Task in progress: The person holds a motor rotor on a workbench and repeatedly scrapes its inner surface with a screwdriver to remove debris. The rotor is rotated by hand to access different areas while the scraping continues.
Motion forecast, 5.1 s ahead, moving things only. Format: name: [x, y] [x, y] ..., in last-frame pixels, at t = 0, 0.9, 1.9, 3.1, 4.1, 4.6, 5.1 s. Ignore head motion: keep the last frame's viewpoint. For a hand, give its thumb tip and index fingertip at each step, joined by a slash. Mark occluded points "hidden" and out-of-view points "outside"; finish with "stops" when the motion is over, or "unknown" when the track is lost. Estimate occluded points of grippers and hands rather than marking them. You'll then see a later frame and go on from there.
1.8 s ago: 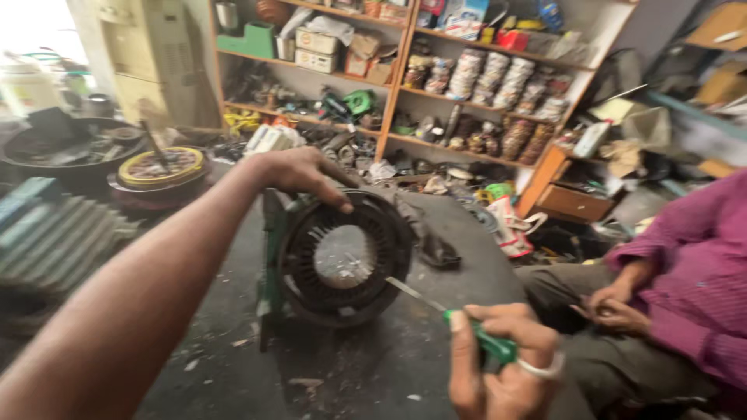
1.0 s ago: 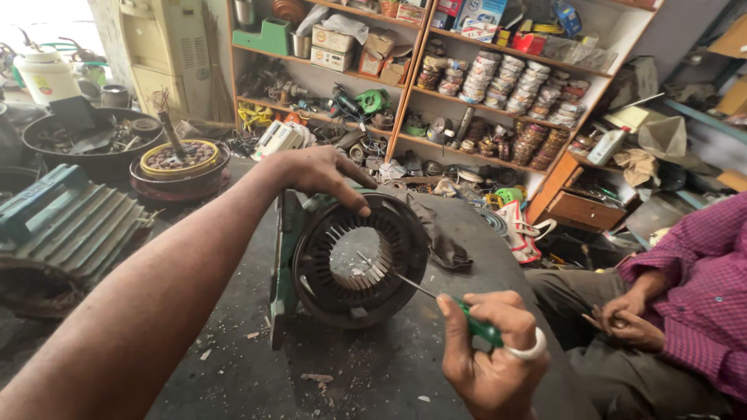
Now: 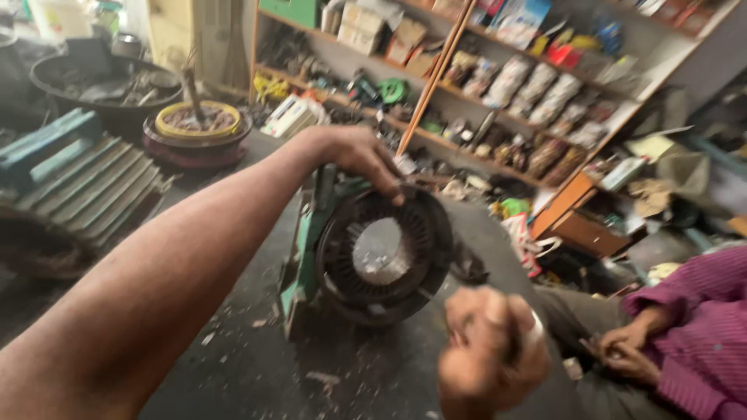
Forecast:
green motor housing with slotted core: [373, 249] [370, 257] [372, 250] [375, 252] [417, 273] [316, 283] [391, 283]
green-handled screwdriver: [479, 313] [479, 305] [473, 295] [458, 299] [450, 319] [354, 360] [378, 352]
left hand: [391, 203]/[396, 183] [386, 209]/[390, 186] [392, 202]/[396, 181] [387, 210]/[394, 184] [444, 216]/[417, 222] [348, 206]/[327, 212] [427, 276]/[428, 217]
right hand: [496, 309]/[496, 300] [497, 301]/[489, 323] [526, 314]/[519, 334] [476, 292]/[465, 297] [480, 311]/[473, 338] [355, 333]/[356, 355] [367, 376]/[384, 343]

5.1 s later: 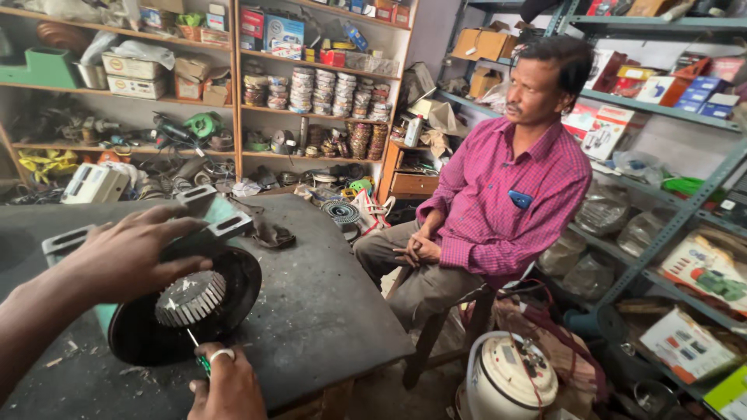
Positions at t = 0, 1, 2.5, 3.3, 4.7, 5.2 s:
green motor housing with slotted core: [181, 292] [133, 287] [131, 290] [151, 295] [109, 337] [122, 331]
green-handled screwdriver: [201, 354] [224, 355] [185, 333] [284, 380] [254, 399] [258, 393]
left hand: [206, 271]/[200, 224] [124, 213]/[106, 203] [121, 213]/[98, 202] [150, 229]/[117, 208] [56, 325]/outside [85, 311]/outside
right hand: [197, 379]/[203, 344] [229, 379]/[248, 358] [192, 369]/[199, 366] [292, 387]/[297, 358] [261, 414]/[264, 392] [269, 405]/[272, 385]

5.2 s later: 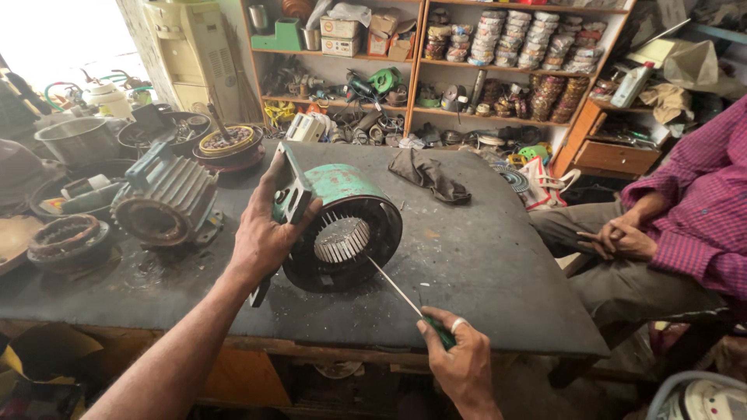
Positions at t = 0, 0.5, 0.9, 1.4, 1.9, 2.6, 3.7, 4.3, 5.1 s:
green motor housing with slotted core: [336, 228] [349, 225] [358, 223] [359, 221] [349, 218] [332, 212] [326, 213] [327, 213] [312, 215]
green-handled screwdriver: [417, 310] [441, 301] [429, 312] [430, 310] [429, 306] [400, 257] [407, 271] [386, 262] [405, 260]
left hand: [319, 207]/[278, 151] [347, 196]/[309, 141] [367, 192]/[334, 135] [363, 193]/[328, 136] [344, 180]/[313, 136] [310, 163]/[294, 149] [295, 165]/[284, 154] [300, 164]/[289, 154] [265, 170]/[267, 177]
right hand: [425, 323]/[429, 309] [450, 309]/[448, 300] [437, 323]/[441, 307] [438, 321]/[441, 309] [439, 312]/[435, 302] [424, 286]/[406, 263] [420, 298]/[412, 269] [405, 291]/[397, 264] [432, 289]/[413, 261]

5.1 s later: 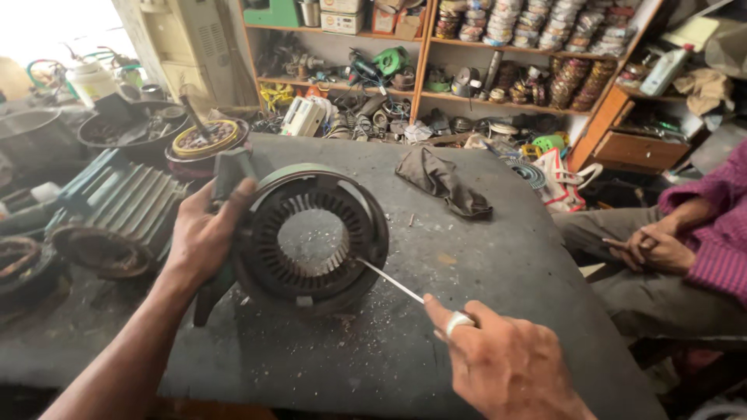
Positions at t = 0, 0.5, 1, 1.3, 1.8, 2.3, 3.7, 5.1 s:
green motor housing with slotted core: [306, 239] [309, 235] [307, 233] [305, 230] [303, 227] [319, 236] [343, 245] [355, 249]
green-handled screwdriver: [420, 300] [424, 278] [433, 287] [424, 285] [423, 294] [425, 297] [424, 318] [418, 324]
left hand: [246, 187]/[250, 190] [256, 176]/[260, 170] [252, 175]/[256, 180] [252, 170]/[258, 178] [252, 168]/[254, 169] [278, 174]/[268, 160] [328, 194]/[295, 157] [345, 206]/[316, 158]
right hand: [454, 340]/[431, 303] [454, 304]/[423, 276] [473, 315]/[437, 286] [475, 316]/[431, 286] [444, 323]/[427, 291] [457, 329]/[430, 294] [434, 327]/[424, 329] [425, 326]/[419, 329]

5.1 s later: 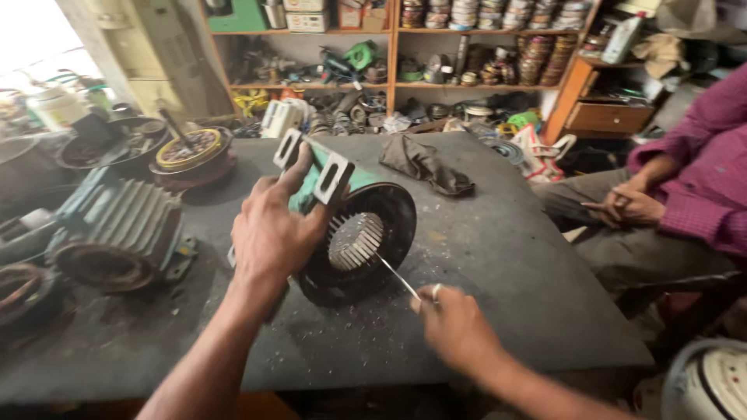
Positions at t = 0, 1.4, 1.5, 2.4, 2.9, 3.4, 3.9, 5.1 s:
green motor housing with slotted core: [348, 231] [336, 225] [337, 225] [339, 223] [330, 232] [298, 252] [292, 247] [292, 247]
green-handled screwdriver: [414, 295] [409, 274] [422, 273] [418, 267] [403, 288] [388, 288] [388, 285] [397, 298]
left hand: [333, 190]/[300, 150] [308, 176]/[282, 150] [309, 172]/[282, 146] [317, 167]/[282, 143] [299, 194]/[272, 153] [236, 258]/[201, 240] [337, 247]/[328, 240] [254, 280]/[221, 261]
right hand: [421, 296]/[416, 300] [435, 301]/[420, 281] [427, 285]/[422, 279] [425, 289]/[410, 264] [412, 312]/[404, 281] [401, 315]/[391, 286] [398, 308]/[390, 278] [412, 328]/[402, 291]

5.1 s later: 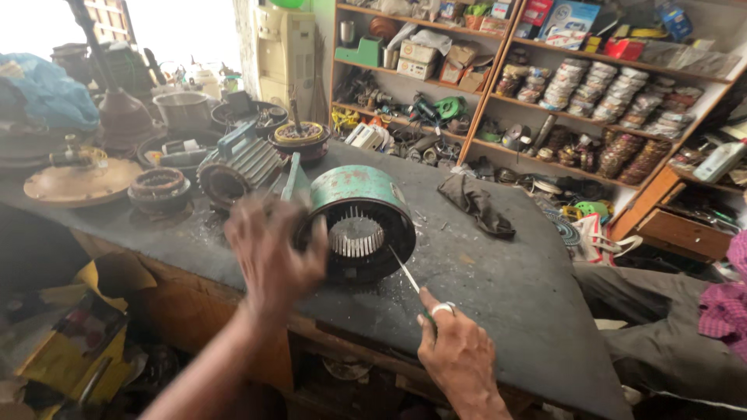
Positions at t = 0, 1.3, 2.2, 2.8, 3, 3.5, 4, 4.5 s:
green motor housing with slotted core: [353, 224] [357, 213] stops
green-handled screwdriver: [419, 293] [459, 281] [428, 252] [397, 240] [427, 247] [411, 246] [414, 244] [418, 250]
left hand: [326, 227]/[312, 204] [324, 150]/[319, 141] [332, 150]/[324, 135] [327, 152]/[315, 135] [328, 151]/[320, 138] [326, 152]/[320, 140] [326, 151]/[319, 140] [320, 152]/[315, 142]
right hand: [423, 321]/[425, 289] [458, 293]/[461, 276] [435, 274]/[435, 252] [404, 265]/[406, 252] [421, 267]/[429, 236] [416, 265]/[415, 252] [417, 265]/[417, 260] [421, 274]/[418, 254]

